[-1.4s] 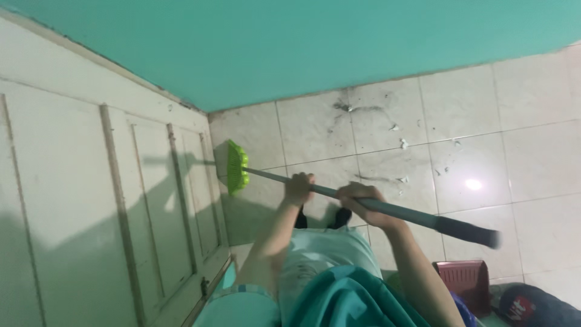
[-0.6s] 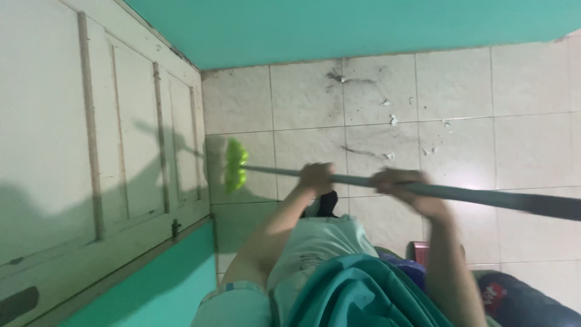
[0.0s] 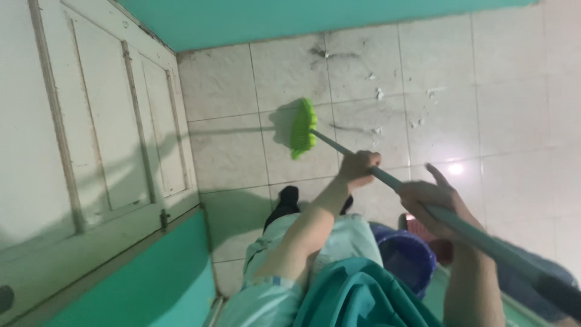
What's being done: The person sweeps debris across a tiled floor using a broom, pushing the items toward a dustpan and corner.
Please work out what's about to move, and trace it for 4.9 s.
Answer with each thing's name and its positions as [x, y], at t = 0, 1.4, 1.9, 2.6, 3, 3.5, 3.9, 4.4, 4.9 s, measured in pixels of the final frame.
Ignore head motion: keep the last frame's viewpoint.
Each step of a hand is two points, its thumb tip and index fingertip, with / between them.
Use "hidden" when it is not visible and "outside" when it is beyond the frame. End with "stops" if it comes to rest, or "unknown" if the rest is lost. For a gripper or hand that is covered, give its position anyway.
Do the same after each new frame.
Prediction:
green broom with grey handle: [383, 176] [382, 243] [318, 274] [423, 282] [291, 296] [394, 222] [432, 198] [346, 187] [442, 162]
left hand: [373, 169]/[376, 166] [375, 238]/[364, 225] [307, 263]/[304, 262] [419, 261]/[413, 256] [286, 281]/[282, 284] [378, 209]/[382, 205] [405, 186]/[404, 182] [327, 184]/[329, 182] [422, 157]/[424, 155]
right hand: [412, 205]/[408, 197] [452, 274]/[433, 258] [338, 296]/[333, 295] outside/[500, 322] [302, 310]/[298, 310] [432, 250]/[421, 249] [517, 225]/[510, 228] [380, 196]/[375, 195] [491, 181]/[480, 177]

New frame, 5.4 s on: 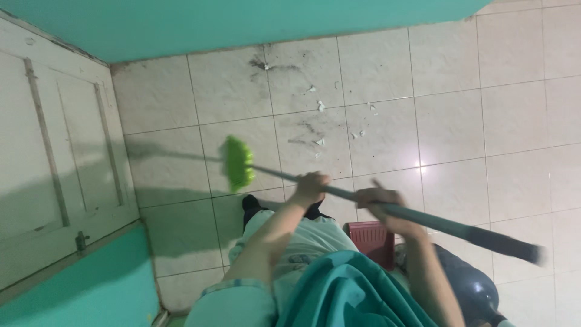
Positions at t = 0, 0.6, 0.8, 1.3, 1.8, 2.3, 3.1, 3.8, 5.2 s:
green broom with grey handle: [337, 192] [338, 149] [260, 154] [320, 135] [253, 125] [348, 83] [218, 92] [326, 10] outside
left hand: [325, 189]/[326, 186] [321, 151]/[321, 147] [254, 157]/[252, 149] [322, 140]/[326, 136] [249, 134]/[247, 128] [342, 97]/[347, 96] [221, 110]/[221, 107] [325, 49]/[325, 42] [266, 36]/[264, 29]
right hand: [368, 206]/[360, 205] [388, 156]/[378, 154] [281, 157]/[275, 153] [325, 144]/[324, 142] [263, 114]/[259, 115] [370, 74]/[365, 73] [216, 71]/[214, 71] outside outside

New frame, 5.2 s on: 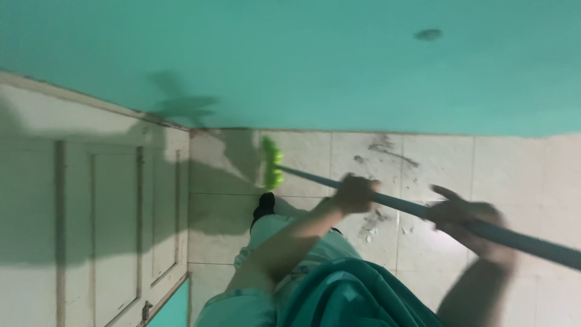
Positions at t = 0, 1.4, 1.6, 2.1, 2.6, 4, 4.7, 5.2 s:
green broom with grey handle: [387, 200] [334, 242] [268, 246] [378, 277] [369, 317] outside outside outside
left hand: [374, 202]/[373, 194] [321, 224]/[320, 221] [262, 233]/[261, 226] [365, 260]/[369, 257] [358, 293]/[357, 287] outside/[338, 326] outside outside
right hand: [449, 230]/[440, 223] [370, 268]/[362, 267] [284, 262]/[282, 261] [401, 318]/[399, 315] outside outside outside outside

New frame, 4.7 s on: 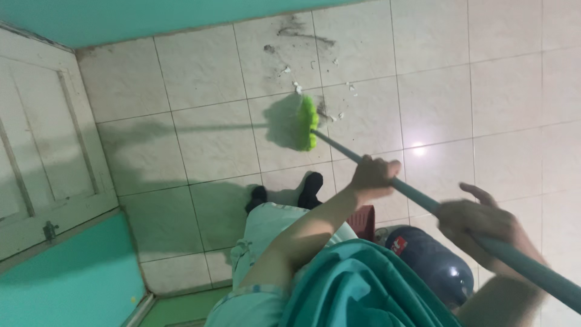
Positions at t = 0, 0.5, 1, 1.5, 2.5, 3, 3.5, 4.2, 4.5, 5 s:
green broom with grey handle: [405, 189] [309, 199] [432, 175] [405, 190] [446, 176] [487, 167] [477, 180] [468, 199] [514, 165] [536, 165]
left hand: [390, 183]/[391, 181] [295, 193]/[296, 191] [410, 170]/[415, 165] [384, 187]/[382, 180] [414, 176]/[413, 172] [456, 159]/[457, 159] [443, 183]/[440, 176] [436, 192]/[434, 194] [478, 155]/[476, 156] [498, 162]/[498, 157]
right hand: [445, 231]/[445, 227] [334, 212]/[333, 211] [474, 200]/[471, 196] [468, 211]/[462, 209] [515, 182]/[507, 183] [553, 182]/[549, 181] [556, 186]/[553, 188] [529, 211]/[526, 210] outside outside

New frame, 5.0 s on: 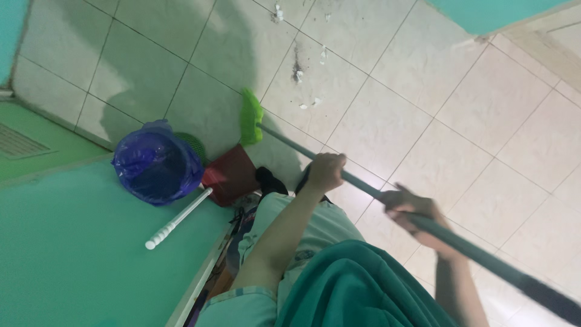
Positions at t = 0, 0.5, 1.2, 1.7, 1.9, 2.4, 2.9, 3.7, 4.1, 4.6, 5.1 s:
green broom with grey handle: [355, 181] [427, 202] [340, 159] [288, 104] [235, 80] [277, 93] [206, 27] outside outside outside outside
left hand: [345, 172]/[347, 166] [407, 188]/[414, 179] [335, 156]/[339, 155] [282, 103]/[285, 99] [232, 84]/[240, 78] [288, 105]/[290, 101] [208, 39]/[213, 29] outside outside [293, 25]/[298, 24] outside
right hand: [391, 217]/[392, 217] [484, 268]/[482, 268] [350, 188]/[347, 180] [295, 115]/[298, 116] [231, 78]/[234, 88] [247, 94]/[252, 88] [197, 17]/[197, 16] outside outside outside outside

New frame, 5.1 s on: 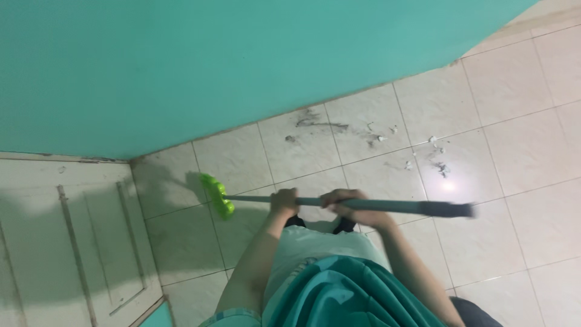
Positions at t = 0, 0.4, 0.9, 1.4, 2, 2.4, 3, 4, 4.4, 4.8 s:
green broom with grey handle: [309, 202] [336, 193] [452, 174] [287, 167] [444, 126] [385, 129] [358, 135] [363, 186] [503, 185] [564, 205]
left hand: [295, 201]/[294, 198] [326, 193]/[326, 191] [426, 176]/[428, 172] [276, 173]/[276, 169] [428, 133]/[429, 130] [361, 143]/[361, 141] [341, 142]/[344, 140] [340, 190]/[340, 187] [466, 183]/[471, 181] [506, 201]/[511, 198]
right hand: [330, 207]/[324, 207] [355, 200]/[349, 194] [512, 190]/[506, 189] [301, 161]/[299, 161] [478, 129]/[475, 120] [426, 116]/[418, 116] [382, 128]/[378, 127] [395, 184]/[393, 185] [551, 196]/[543, 189] outside

